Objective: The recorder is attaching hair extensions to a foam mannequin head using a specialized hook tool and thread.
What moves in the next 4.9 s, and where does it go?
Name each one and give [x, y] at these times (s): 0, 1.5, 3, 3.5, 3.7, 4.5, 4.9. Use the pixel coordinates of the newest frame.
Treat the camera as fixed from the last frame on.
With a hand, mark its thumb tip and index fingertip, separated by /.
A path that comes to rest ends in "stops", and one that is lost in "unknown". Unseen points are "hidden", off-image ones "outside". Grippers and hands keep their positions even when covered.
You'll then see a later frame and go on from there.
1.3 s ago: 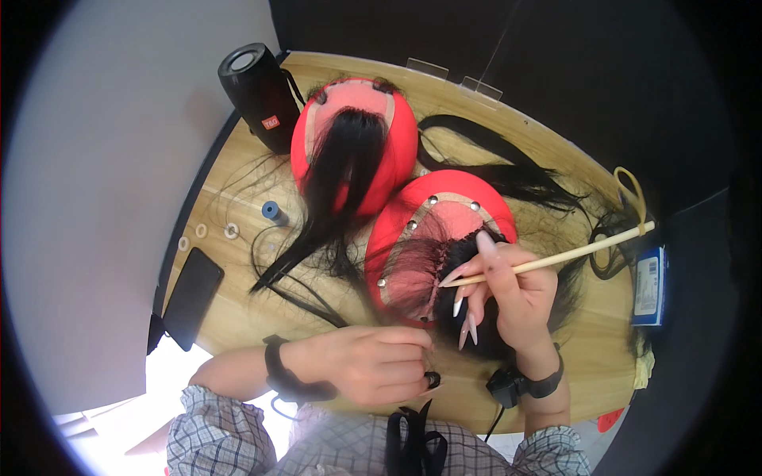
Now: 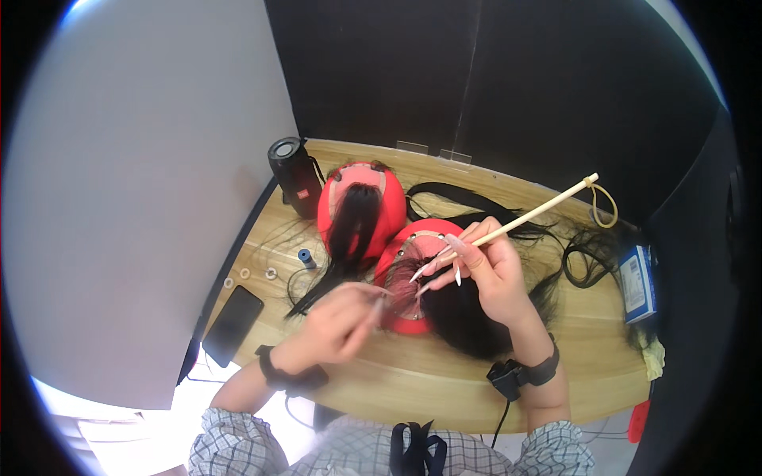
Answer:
wooden hook tool with rubber band: [514, 224] [469, 322] [511, 305] [598, 262] [616, 322] [571, 385] [474, 317]
small lock of black extension hair: hidden [353, 288] [353, 269] [368, 249] [373, 213] [373, 212] [374, 302]
left hand: [375, 316]/[373, 320] [382, 244]/[376, 263] [392, 232]/[377, 252] [396, 205]/[393, 225] [363, 196]/[363, 213] [360, 211]/[361, 239] [409, 257]/[403, 281]
right hand: [460, 243]/[462, 247] [416, 285]/[416, 271] [487, 289]/[492, 281] [589, 240]/[588, 248] [587, 277]/[547, 265] [541, 451]/[522, 435] [435, 289]/[441, 235]

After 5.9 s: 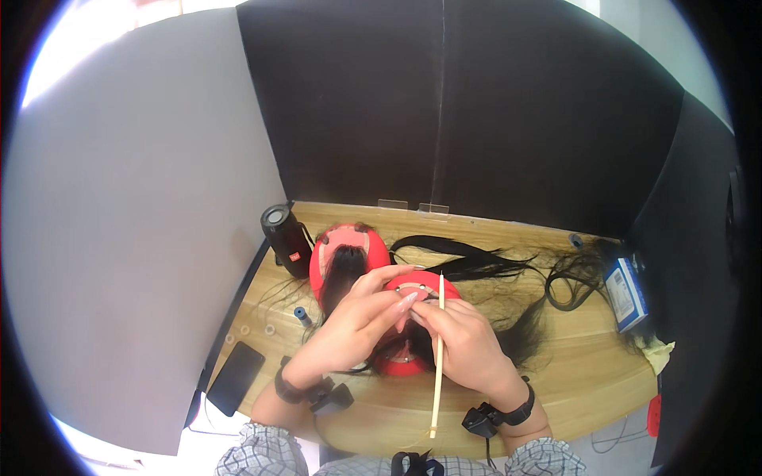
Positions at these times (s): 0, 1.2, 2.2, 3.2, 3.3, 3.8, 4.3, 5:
wooden hook tool with rubber band: [439, 356] [553, 288] [450, 338] [449, 348] [449, 341] [532, 302] [472, 313] [478, 297]
small lock of black extension hair: [387, 339] [363, 278] [405, 304] [417, 279] [417, 279] [393, 285] [380, 302] [404, 373]
left hand: [407, 304]/[402, 325] [315, 251]/[328, 280] [384, 294]/[392, 319] [413, 302]/[411, 316] [413, 300]/[407, 322] [390, 305]/[384, 327] [382, 340]/[383, 351] [402, 373]/[395, 371]
right hand: [426, 330]/[415, 305] [549, 274]/[551, 267] [431, 307]/[422, 299] [427, 320]/[426, 299] [427, 317]/[428, 299] [504, 269]/[464, 276] [417, 331]/[417, 335] [432, 305]/[431, 312]

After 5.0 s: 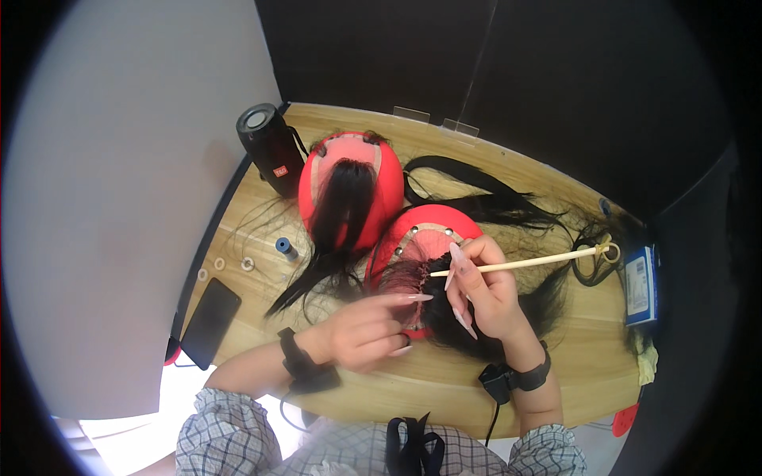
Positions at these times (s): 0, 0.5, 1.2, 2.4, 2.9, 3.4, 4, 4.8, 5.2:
wooden hook tool with rubber band: [519, 264] [513, 262] [517, 273] [513, 265] [499, 244] [497, 243] stops
small lock of black extension hair: [407, 340] [411, 334] [402, 330] [399, 329] [391, 344] hidden hidden hidden [413, 345]
left hand: [405, 339]/[397, 337] [412, 335]/[400, 333] [401, 333]/[393, 332] [399, 330]/[388, 332] [390, 344]/[381, 343] [412, 313]/[408, 308] [400, 318]/[396, 316] [394, 324]/[394, 320] [398, 343]/[398, 343]
right hand: [459, 263]/[454, 271] [450, 273]/[448, 282] [439, 287]/[444, 290] [439, 286]/[441, 291] [441, 271]/[437, 285] [439, 272]/[434, 285] [439, 270]/[436, 283] stops

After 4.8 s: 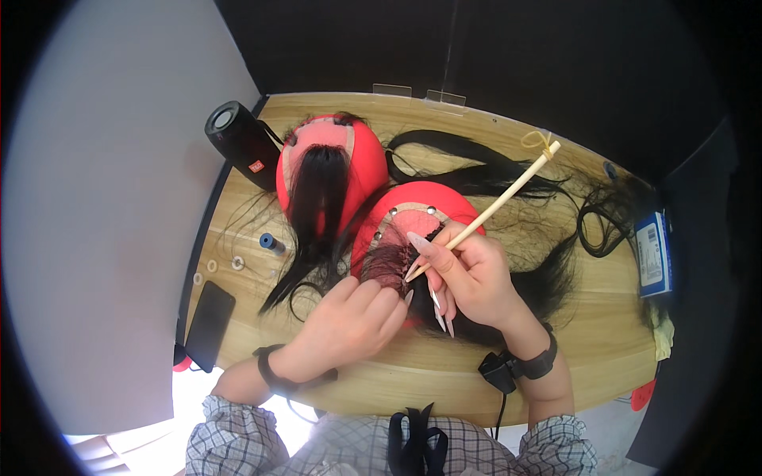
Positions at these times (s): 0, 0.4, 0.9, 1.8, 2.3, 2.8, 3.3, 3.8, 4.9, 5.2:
wooden hook tool with rubber band: [485, 215] [485, 213] [486, 215] [492, 219] [491, 218] [497, 230] [490, 234] [489, 244] [491, 223] [500, 231]
small lock of black extension hair: hidden [406, 335] [412, 342] [414, 338] [414, 357] [412, 369] [415, 367] [417, 376] [414, 370] [414, 367]
left hand: [385, 314]/[384, 310] [391, 333]/[391, 334] [412, 341]/[402, 343] [414, 340]/[402, 344] [412, 354]/[397, 359] [412, 367]/[390, 370] [414, 373]/[401, 370] [410, 378]/[407, 375] [411, 375]/[403, 372] [409, 369]/[403, 368]
right hand: [426, 250]/[422, 265] [425, 248]/[424, 264] [425, 252]/[423, 264] [430, 252]/[422, 264] [439, 242]/[433, 263] [437, 255]/[434, 274] [432, 269]/[429, 287] [427, 275]/[421, 290] [430, 268]/[443, 273] [440, 250]/[441, 268]

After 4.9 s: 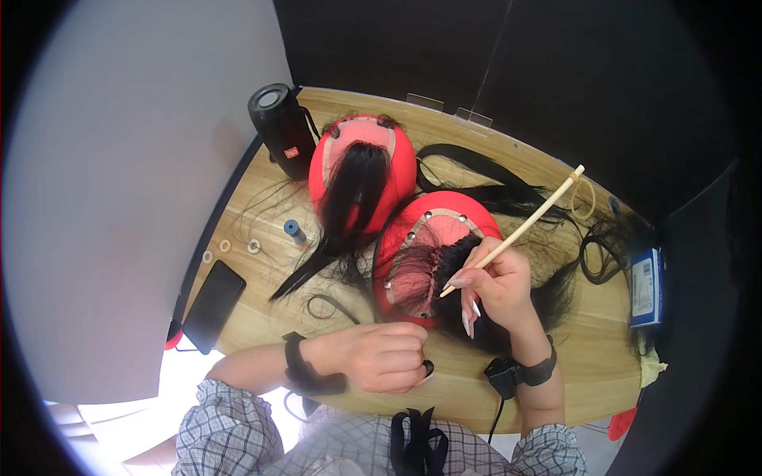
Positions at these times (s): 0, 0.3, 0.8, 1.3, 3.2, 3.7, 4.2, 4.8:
wooden hook tool with rubber band: [516, 236] [523, 244] [542, 273] [537, 240] [671, 198] [653, 274] [537, 307] [609, 327]
small lock of black extension hair: [427, 368] [428, 364] [427, 356] [429, 346] [389, 326] [365, 297] [307, 313] [372, 352]
left hand: [424, 372]/[416, 369] [423, 366]/[417, 365] [423, 358]/[415, 357] [426, 343]/[413, 347] [441, 285]/[422, 307] [401, 225]/[409, 261] [335, 233]/[343, 270] [441, 302]/[399, 315]
right hand: [457, 271]/[466, 277] [467, 255]/[466, 272] [460, 290]/[466, 286] [465, 268]/[461, 270] [625, 209]/[590, 212] [618, 227]/[603, 216] [464, 269]/[464, 277] [564, 277]/[570, 271]

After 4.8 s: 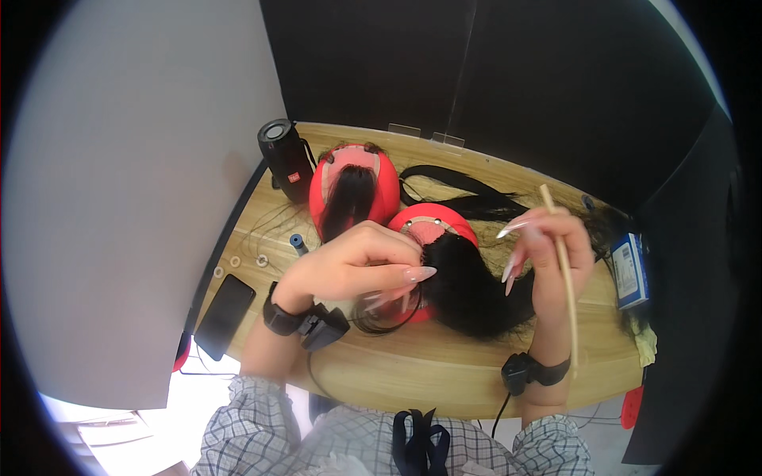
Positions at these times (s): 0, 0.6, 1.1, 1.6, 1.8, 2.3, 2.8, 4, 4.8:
wooden hook tool with rubber band: [568, 280] [509, 283] [502, 279] [503, 276] [501, 274] [499, 265] stops
small lock of black extension hair: [371, 321] [323, 303] [322, 294] stops
left hand: [422, 273]/[391, 292] [337, 251]/[322, 276] [328, 246]/[315, 273] [328, 248]/[316, 271] [330, 249]/[320, 272] [330, 249]/[321, 271] [327, 248]/[321, 268] stops
right hand: [520, 246]/[523, 239] [458, 276]/[455, 279] [451, 277]/[454, 277] [453, 278]/[452, 278] [453, 277]/[451, 277] [456, 270]/[453, 270] [458, 268]/[454, 269] [460, 271]/[451, 271] [459, 274]/[451, 276]

